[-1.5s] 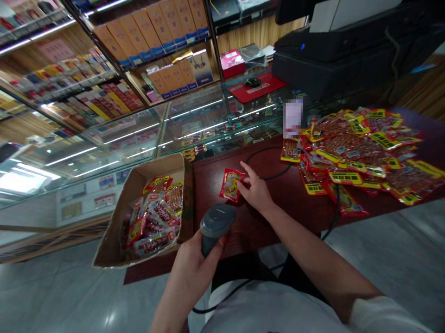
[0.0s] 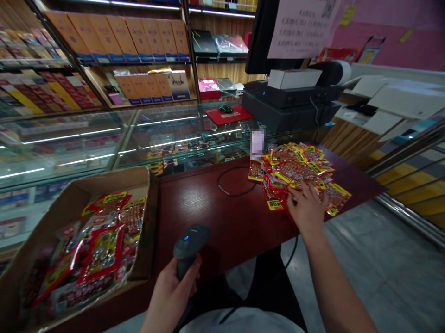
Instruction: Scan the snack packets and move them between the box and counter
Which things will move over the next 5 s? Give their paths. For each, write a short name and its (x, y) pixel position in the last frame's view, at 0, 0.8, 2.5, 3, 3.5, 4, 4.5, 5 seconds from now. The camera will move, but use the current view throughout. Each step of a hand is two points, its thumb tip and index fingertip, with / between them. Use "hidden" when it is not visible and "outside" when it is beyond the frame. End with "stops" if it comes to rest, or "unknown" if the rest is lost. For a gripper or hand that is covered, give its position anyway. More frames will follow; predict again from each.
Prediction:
gray barcode scanner: (191, 246) (175, 251) hidden hidden (183, 252) (178, 252) (183, 248) (178, 251)
yellow-ended snack packet: (298, 191) (210, 220) (70, 264) stops
yellow-ended snack packet: hidden hidden hidden (282, 159) (244, 173) (208, 207) stops
left hand: (200, 260)/(196, 267) (187, 265)/(182, 272) unknown
right hand: (292, 196)/(291, 189) (217, 219)/(222, 203) (174, 195)/(166, 180) (286, 163)/(280, 151) (254, 174)/(248, 169) (210, 204)/(207, 201) (215, 203)/(208, 199) (215, 202)/(211, 197)

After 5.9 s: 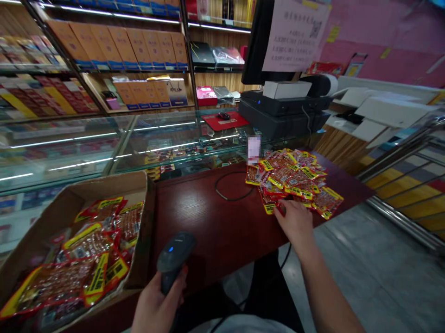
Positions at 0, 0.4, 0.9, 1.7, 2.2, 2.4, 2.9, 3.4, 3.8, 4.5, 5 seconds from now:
gray barcode scanner: (175, 256) (186, 252) (182, 255) (186, 260) (185, 262) (183, 261) (187, 258) (176, 262) (174, 260) (175, 261) (175, 265)
red snack packet: (284, 220) (252, 227) (241, 233) (205, 213) (208, 210) (208, 209) (205, 213) (113, 232) (114, 266) stops
yellow-ended snack packet: (268, 201) (268, 201) (268, 201) (268, 201) (268, 201) (268, 201) (268, 201) (268, 201) (253, 202) (222, 225) (215, 223)
left hand: (187, 267)/(182, 281) (195, 269)/(190, 281) (191, 273)/(187, 281) (191, 277)/(190, 286) (189, 279)/(188, 289) (189, 279)/(187, 288) (192, 273)/(189, 280) (187, 274)/(180, 287) (184, 274)/(179, 287) (183, 278)/(180, 288) (186, 279)/(181, 289)
right hand: (275, 207)/(277, 201) (255, 225)/(252, 218) (245, 236)/(240, 212) (209, 210)/(205, 197) (211, 207)/(208, 195) (212, 206)/(208, 195) (212, 208)/(207, 196) (143, 205)/(144, 184) (258, 196)/(244, 195) (239, 210)/(231, 204) (222, 223)/(219, 217)

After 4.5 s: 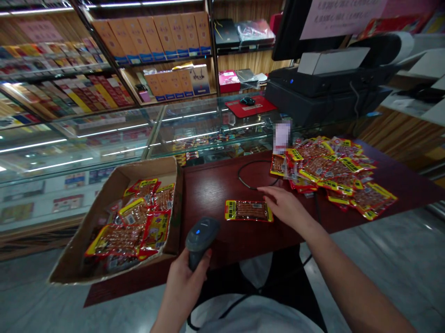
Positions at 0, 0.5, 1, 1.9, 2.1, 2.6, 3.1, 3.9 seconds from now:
gray barcode scanner: (202, 238) (202, 241) (209, 239) (211, 235) (211, 232) (203, 238) stops
yellow-ended snack packet: (248, 211) (240, 209) (230, 198) (229, 196) (231, 193) (104, 247) stops
yellow-ended snack packet: hidden hidden hidden hidden hidden (307, 162) (302, 163) (235, 182)
right hand: (263, 199)/(254, 192) (244, 209)/(241, 204) (241, 203)/(236, 187) (241, 199)/(234, 189) (243, 197)/(237, 187) (195, 189)/(184, 172) (308, 159)/(296, 150) (237, 183)/(238, 182)

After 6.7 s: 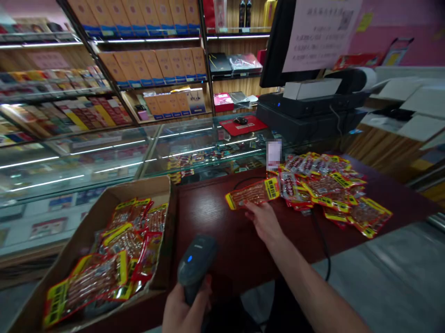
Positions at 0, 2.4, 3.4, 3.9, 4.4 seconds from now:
gray barcode scanner: (196, 263) hidden (202, 265) (201, 267) (193, 279)
yellow-ended snack packet: (252, 193) (92, 287) stops
slim clear snack packet: hidden (287, 184) (227, 221) stops
right hand: (246, 203)/(251, 200) (287, 184)/(298, 169) (233, 222)/(224, 215) stops

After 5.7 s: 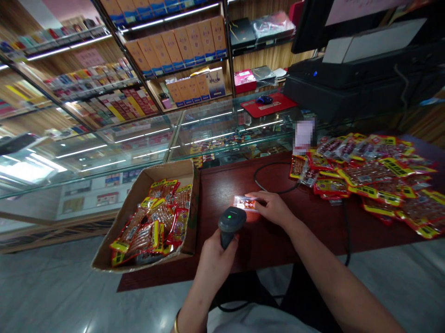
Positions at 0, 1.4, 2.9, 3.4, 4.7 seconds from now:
gray barcode scanner: (232, 223) (222, 232) (223, 235) (229, 242) (225, 240)
slim clear snack packet: (246, 203) (175, 182) stops
red snack packet: (330, 188) hidden (254, 192) (256, 193) (180, 225)
left hand: (235, 235)/(235, 241) (230, 242)/(229, 245) (233, 251)/(230, 255) (231, 262)/(230, 268) (232, 256)/(228, 264)
right hand: (256, 203)/(246, 196) (315, 185)/(303, 177) (258, 198)/(257, 193) (259, 200)/(257, 192) (315, 173)/(300, 171)

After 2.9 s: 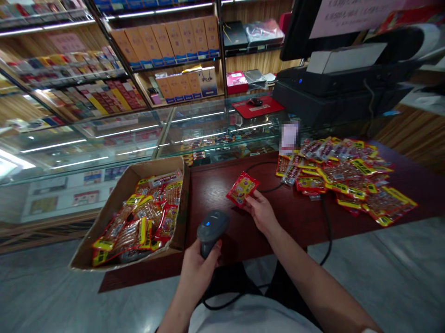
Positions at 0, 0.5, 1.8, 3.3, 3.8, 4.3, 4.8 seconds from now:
gray barcode scanner: (212, 229) (218, 236) (214, 234) (212, 236) (209, 238) (205, 236) (212, 237)
red snack packet: (243, 189) (244, 190) (169, 220) stops
slim clear snack packet: (292, 171) (292, 171) (291, 175) (239, 204) (239, 194) (141, 208) (141, 208)
yellow-ended snack packet: (282, 166) (282, 166) (282, 166) (282, 166) (282, 166) (282, 166) (267, 187)
left hand: (221, 244)/(218, 249) (219, 254)/(218, 260) (221, 249)/(217, 257) (218, 250)/(215, 259) (217, 250)/(212, 261) (214, 251)/(208, 262) (218, 251)/(214, 261)
right hand: (246, 194)/(246, 190) (246, 196)/(245, 189) (298, 172)/(285, 170) (242, 202)/(236, 202) (237, 190)/(232, 188) (248, 167)/(243, 162) (268, 189)/(258, 186)

